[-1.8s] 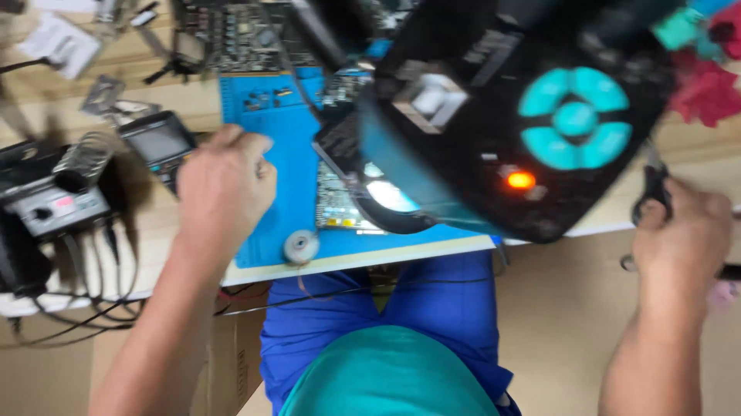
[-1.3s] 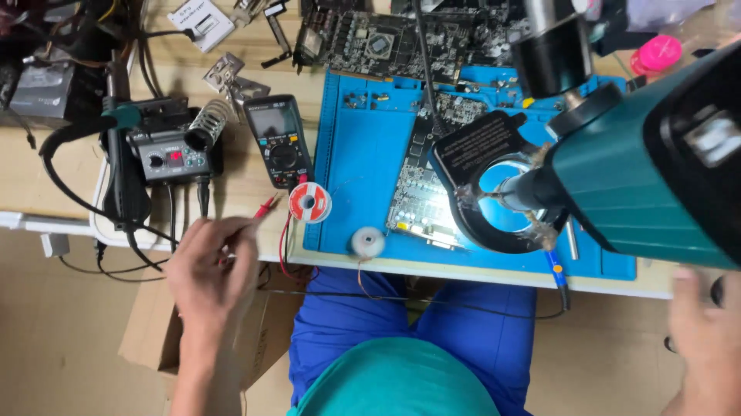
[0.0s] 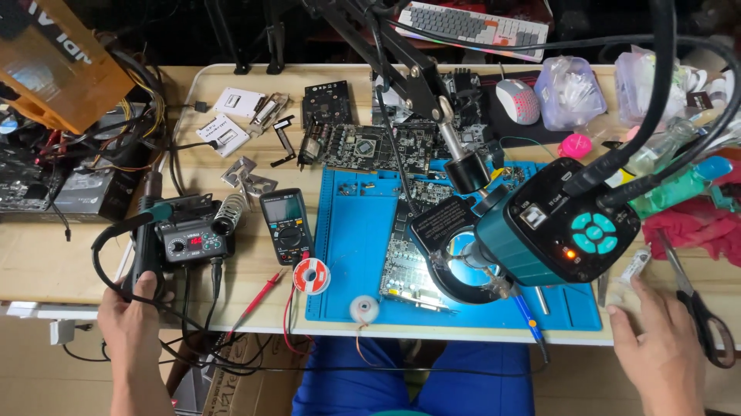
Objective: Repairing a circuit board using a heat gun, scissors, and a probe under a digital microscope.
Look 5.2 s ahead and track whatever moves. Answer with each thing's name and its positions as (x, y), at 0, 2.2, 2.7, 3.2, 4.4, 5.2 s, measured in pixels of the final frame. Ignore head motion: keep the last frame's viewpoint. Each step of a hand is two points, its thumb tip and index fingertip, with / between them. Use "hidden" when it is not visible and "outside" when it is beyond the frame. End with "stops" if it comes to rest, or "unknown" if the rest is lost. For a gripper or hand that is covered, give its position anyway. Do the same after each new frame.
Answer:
black heat gun handpiece: (147, 240) (474, 368) (537, 372) (536, 341) (524, 326) (530, 323)
left hand: (147, 274)/(143, 276) outside (400, 364)/(394, 329) (376, 323)/(373, 289) (378, 312)/(378, 290) (379, 311)/(379, 289)
right hand: (617, 312)/(636, 281) (444, 389)/(453, 377) (514, 365)/(550, 335) (501, 333)/(528, 307) (494, 324)/(522, 304) (491, 318)/(507, 301)

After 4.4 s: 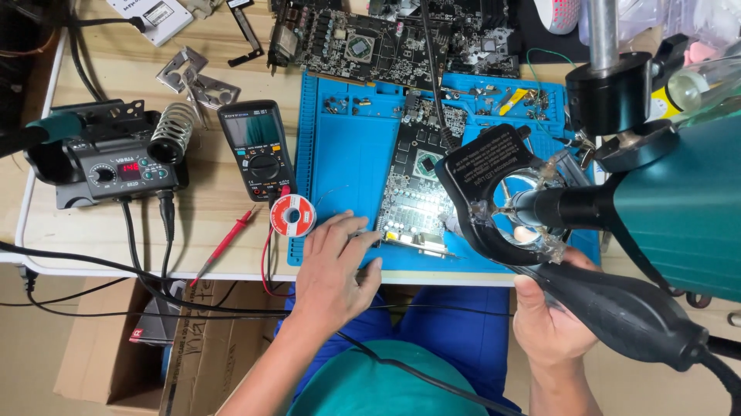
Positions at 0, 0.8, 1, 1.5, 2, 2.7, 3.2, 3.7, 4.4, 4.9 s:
right hand: (521, 280)/(552, 256) (519, 274)/(534, 252) (517, 274)/(532, 246) (519, 272)/(539, 249) (524, 281)/(556, 253) (523, 279)/(564, 251) (525, 278)/(568, 253) (527, 276)/(562, 249) (522, 275)/(555, 250) (523, 273)/(538, 251)

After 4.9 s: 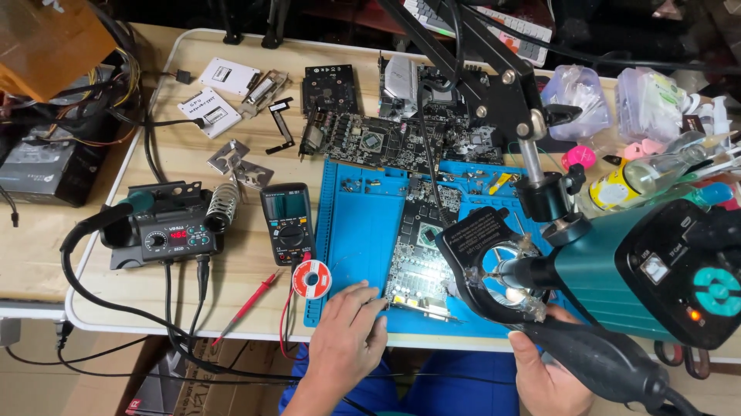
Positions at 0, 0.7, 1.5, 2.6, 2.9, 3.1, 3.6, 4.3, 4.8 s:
black heat gun handpiece: (575, 349) (577, 353) (577, 354) (572, 350) (569, 350) (568, 351) (568, 351) (561, 353) (562, 354)
left hand: (384, 317)/(386, 298) (383, 317)/(386, 298) (382, 316)/(386, 299) (401, 310)/(389, 302) stops

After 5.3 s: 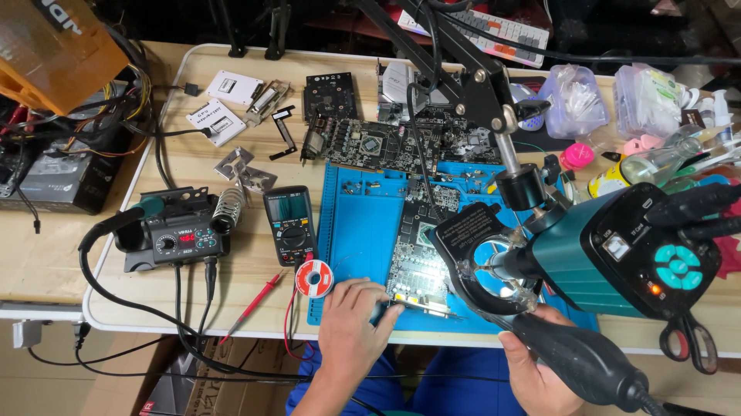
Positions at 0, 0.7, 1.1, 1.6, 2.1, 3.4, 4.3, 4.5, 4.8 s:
black heat gun handpiece: (562, 348) (561, 347) (561, 347) (561, 347) (561, 346) (572, 352) stops
right hand: (505, 337)/(527, 311) (505, 335)/(534, 311) (503, 335)/(531, 311) (504, 336)/(534, 313) (505, 335)/(533, 313) (512, 336)/(538, 310) (513, 336)/(543, 308) (513, 335)/(542, 309) (510, 335)/(536, 307)

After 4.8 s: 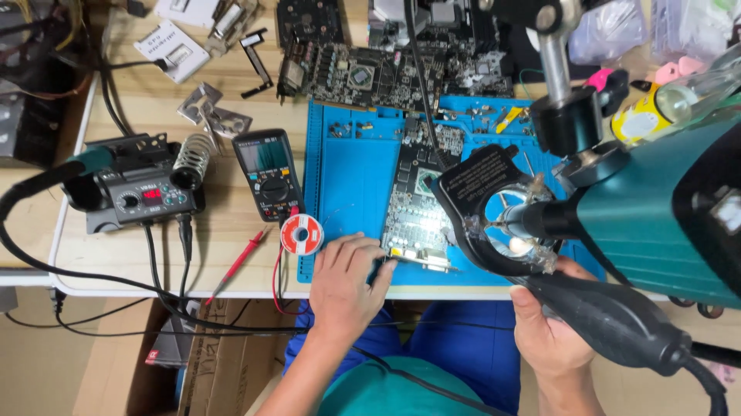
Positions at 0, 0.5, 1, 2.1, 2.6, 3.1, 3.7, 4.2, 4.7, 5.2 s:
right hand: (518, 291)/(548, 261) (517, 288)/(533, 264) stops

